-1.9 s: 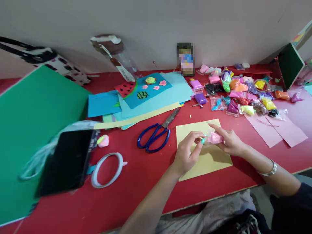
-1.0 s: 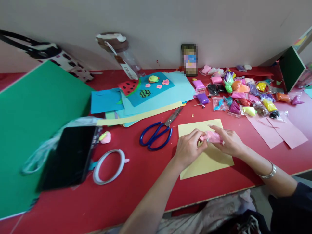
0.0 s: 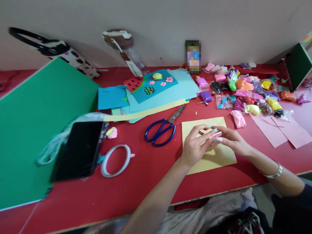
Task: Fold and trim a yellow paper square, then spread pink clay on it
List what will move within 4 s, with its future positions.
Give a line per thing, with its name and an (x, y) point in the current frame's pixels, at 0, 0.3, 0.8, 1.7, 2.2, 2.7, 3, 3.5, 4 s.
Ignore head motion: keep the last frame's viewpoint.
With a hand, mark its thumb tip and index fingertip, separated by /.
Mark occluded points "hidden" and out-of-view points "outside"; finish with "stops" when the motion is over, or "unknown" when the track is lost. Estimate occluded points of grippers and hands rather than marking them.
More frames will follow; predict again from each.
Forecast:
clear packet of pink clay: (238, 118) (238, 118) (238, 118) (238, 118) (238, 118) (238, 118) (238, 118) (238, 117) (224, 123)
left hand: (212, 137)/(216, 131) (210, 135)/(216, 132) (212, 138)/(216, 136) (213, 139)/(219, 129) (207, 132)/(209, 131) (215, 137)/(218, 133) (208, 132)/(212, 130) (200, 130)/(206, 127) (207, 133)/(211, 130)
right hand: (218, 135)/(211, 129) (216, 130)/(212, 139) (215, 134)/(214, 139) (212, 140)/(209, 145) (217, 130)/(213, 137) (213, 140)/(208, 149) (216, 135)/(208, 140) (230, 117)/(239, 109) (224, 127)/(223, 116)

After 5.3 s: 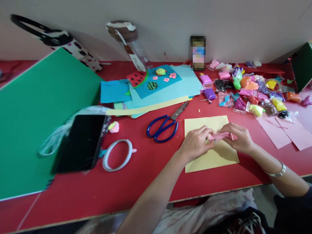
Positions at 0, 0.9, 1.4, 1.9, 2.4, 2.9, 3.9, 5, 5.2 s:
clear packet of pink clay: (220, 136) (219, 135) (231, 125) (240, 121) (239, 121) (247, 120) stops
lump of pink clay: hidden (210, 135) (200, 121) (202, 124) (204, 128) (217, 136) (221, 139) stops
left hand: (211, 139)/(213, 137) (211, 134)/(211, 136) (199, 122)/(202, 121) unknown
right hand: (221, 136)/(217, 135) (222, 136)/(216, 135) (232, 127)/(226, 118) (239, 125)/(236, 119) (231, 122)/(232, 115) (218, 139)/(215, 128) (220, 142)/(211, 128) (219, 130)/(219, 141) (219, 134)/(218, 141)

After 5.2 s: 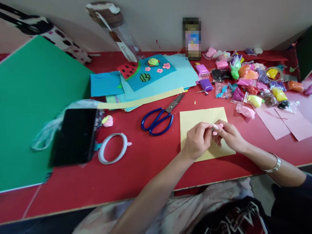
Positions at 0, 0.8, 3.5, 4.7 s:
lump of pink clay: (217, 129) (213, 124) hidden (207, 126)
left hand: (211, 127)/(212, 128) (205, 121)/(205, 122) (269, 177)/(257, 132) (210, 130)/(210, 117)
right hand: (213, 126)/(214, 133) (216, 124)/(215, 130) (217, 163)/(202, 151) (207, 126)/(203, 129)

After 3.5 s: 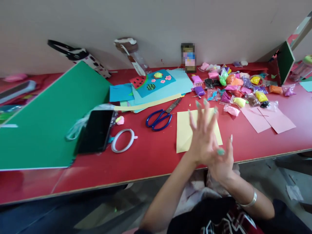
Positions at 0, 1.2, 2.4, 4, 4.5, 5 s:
lump of pink clay: hidden (195, 120) (202, 118) hidden hidden hidden
left hand: (234, 149)/(223, 116) (198, 123)/(199, 114) (200, 119)/(201, 108) (188, 112)/(191, 111) (200, 120)/(202, 127) (197, 119)/(199, 124)
right hand: (198, 142)/(189, 137) (195, 119)/(193, 123) (201, 108)/(198, 113) unknown

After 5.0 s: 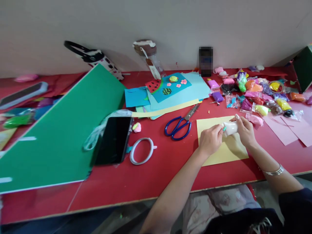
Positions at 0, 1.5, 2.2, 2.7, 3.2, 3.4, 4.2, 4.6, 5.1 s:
lump of pink clay: hidden (211, 133) hidden hidden hidden hidden hidden (198, 127) (195, 128)
clear packet of white clay: (231, 128) (228, 134) (228, 133) (229, 131) (226, 131) (243, 119) (229, 133) (232, 129) (231, 129)
small piece of white clay: hidden hidden hidden hidden (213, 124) (195, 116) (214, 135) (203, 115) (196, 122)
left hand: (223, 129)/(224, 134) (220, 132)/(217, 136) (227, 136)/(226, 136) (229, 133)/(222, 136) (219, 125)/(214, 125) (203, 117)/(202, 114) (225, 134)/(222, 135) (198, 118)/(200, 118) (198, 122)/(195, 123)
right hand: (235, 116)/(231, 123) (221, 144)/(221, 122) (222, 134)/(221, 129) (223, 133)/(223, 126) (222, 134)/(222, 127) (231, 123)/(236, 117) (220, 141)/(221, 128) (226, 134)/(226, 125) (224, 136)/(226, 126)

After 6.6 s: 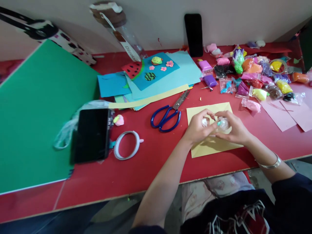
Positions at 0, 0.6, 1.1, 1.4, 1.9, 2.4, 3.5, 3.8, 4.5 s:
lump of pink clay: hidden (213, 117) (217, 114) (195, 104) (210, 111) (216, 120) (217, 115) (214, 115) (222, 123)
clear packet of white clay: (223, 124) (239, 97) stops
small piece of white clay: (205, 122) (214, 115) hidden hidden hidden hidden hidden hidden hidden
left hand: (219, 127)/(213, 122) (215, 119)/(217, 107) (217, 111)/(218, 117) (196, 101)/(196, 103) (205, 106)/(203, 106) (224, 123)/(223, 117) (220, 120)/(222, 102) (216, 115)/(213, 118) (227, 126)/(230, 118)
right hand: (211, 138)/(212, 122) (215, 118)/(206, 116) (214, 120)/(215, 121) (226, 105)/(221, 106) (216, 115)/(213, 120) (211, 132)/(210, 127) (211, 129)/(210, 122) (214, 123)/(213, 128) (220, 138)/(217, 132)

